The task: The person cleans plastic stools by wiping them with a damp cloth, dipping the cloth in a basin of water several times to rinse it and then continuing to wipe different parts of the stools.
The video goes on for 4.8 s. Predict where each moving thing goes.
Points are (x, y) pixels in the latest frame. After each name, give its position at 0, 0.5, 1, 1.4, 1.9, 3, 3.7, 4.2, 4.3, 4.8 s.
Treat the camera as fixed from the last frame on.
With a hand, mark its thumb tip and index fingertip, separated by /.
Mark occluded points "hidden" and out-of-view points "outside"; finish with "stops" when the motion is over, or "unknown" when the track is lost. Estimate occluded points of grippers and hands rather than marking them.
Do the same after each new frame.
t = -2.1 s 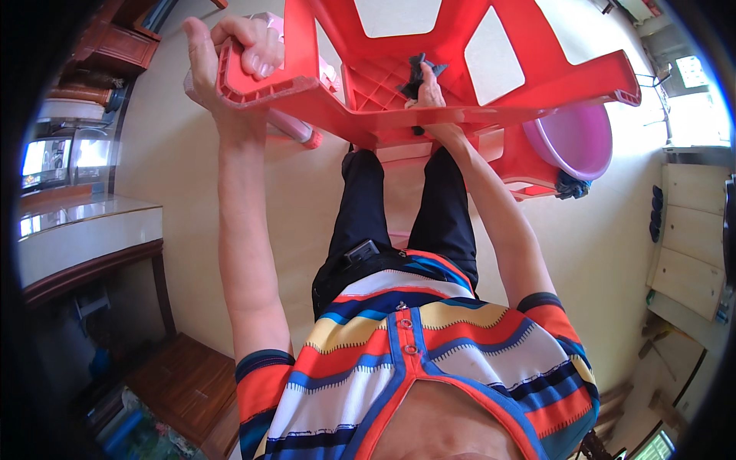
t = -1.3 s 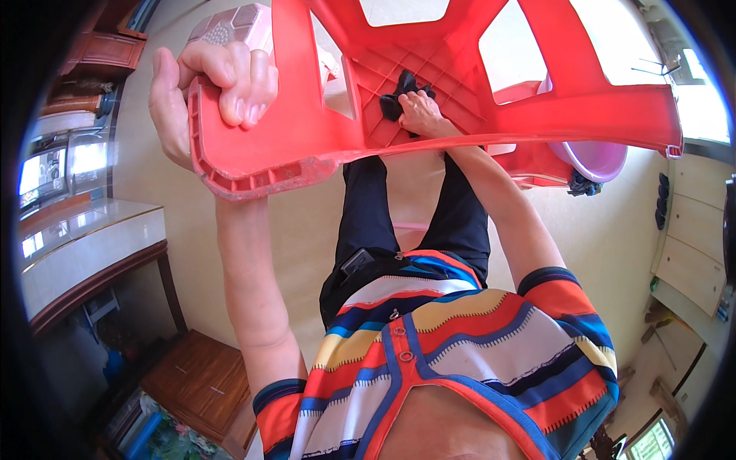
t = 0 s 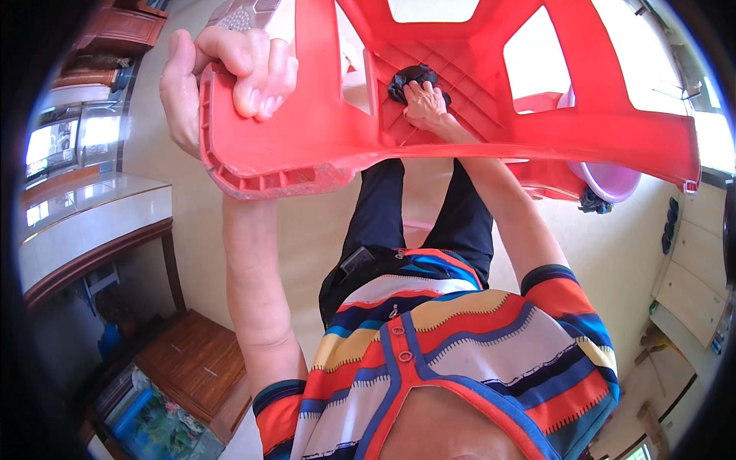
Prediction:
red plastic stool: (435, 101) (430, 94) (434, 79) (420, 76) (420, 67) hidden (421, 67) (423, 67) stops
dark cleaning cloth: (412, 83) (391, 68) (395, 66) (394, 73) (397, 56) (401, 59) (417, 70) (410, 67) (413, 68) (436, 63)
right hand: (408, 106)/(408, 96) (396, 90)/(393, 75) (383, 85)/(385, 75) (387, 95)/(391, 87) (401, 70)/(395, 55) (388, 71)/(382, 53) (412, 71)/(416, 57) (403, 67)/(407, 53) (406, 69)/(412, 57) (433, 61)/(450, 44)

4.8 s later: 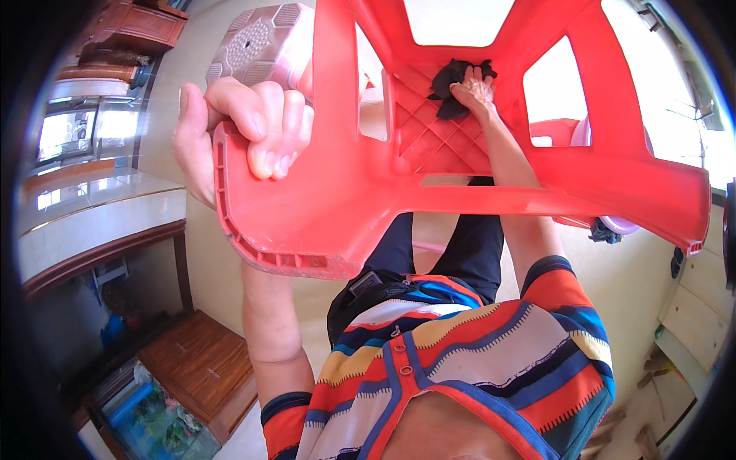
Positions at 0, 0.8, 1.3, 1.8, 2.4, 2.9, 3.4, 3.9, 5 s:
red plastic stool: (451, 129) (458, 134) (456, 136) (452, 143) (460, 151) (452, 155) (448, 160) (441, 159) (440, 157)
dark cleaning cloth: (455, 86) (453, 90) (468, 90) (465, 96) (481, 100) (479, 104) (483, 113) (471, 101) (452, 94)
left hand: (182, 83)/(246, 140) (189, 80)/(249, 134) (185, 87)/(246, 140) (191, 81)/(252, 131) (202, 70)/(259, 126) (197, 79)/(250, 132) (200, 76)/(255, 125) stops
right hand: (453, 84)/(470, 67) (449, 88)/(459, 75) (466, 85)/(479, 77) (467, 89)/(471, 85) (481, 99)/(496, 96) (482, 100)/(497, 91) (482, 116)/(504, 109) (467, 109)/(476, 92) (447, 110)/(449, 88)

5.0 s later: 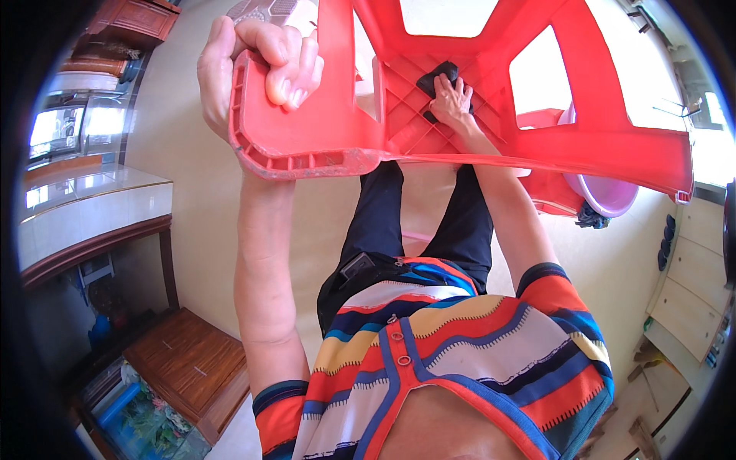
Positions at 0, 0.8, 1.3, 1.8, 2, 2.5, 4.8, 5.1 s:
red plastic stool: (437, 106) (445, 111) (450, 108) (448, 102) (446, 100) (449, 104) (473, 126) (470, 126)
dark cleaning cloth: (440, 84) (434, 89) (410, 81) (401, 84) (410, 95) (413, 119) (436, 111) (428, 114)
right hand: (435, 99)/(438, 78) (430, 112)/(425, 86) (407, 97)/(400, 81) (397, 102)/(393, 92) (412, 114)/(400, 96) (406, 145)/(392, 139) (418, 131)/(415, 123) (415, 133)/(419, 130)

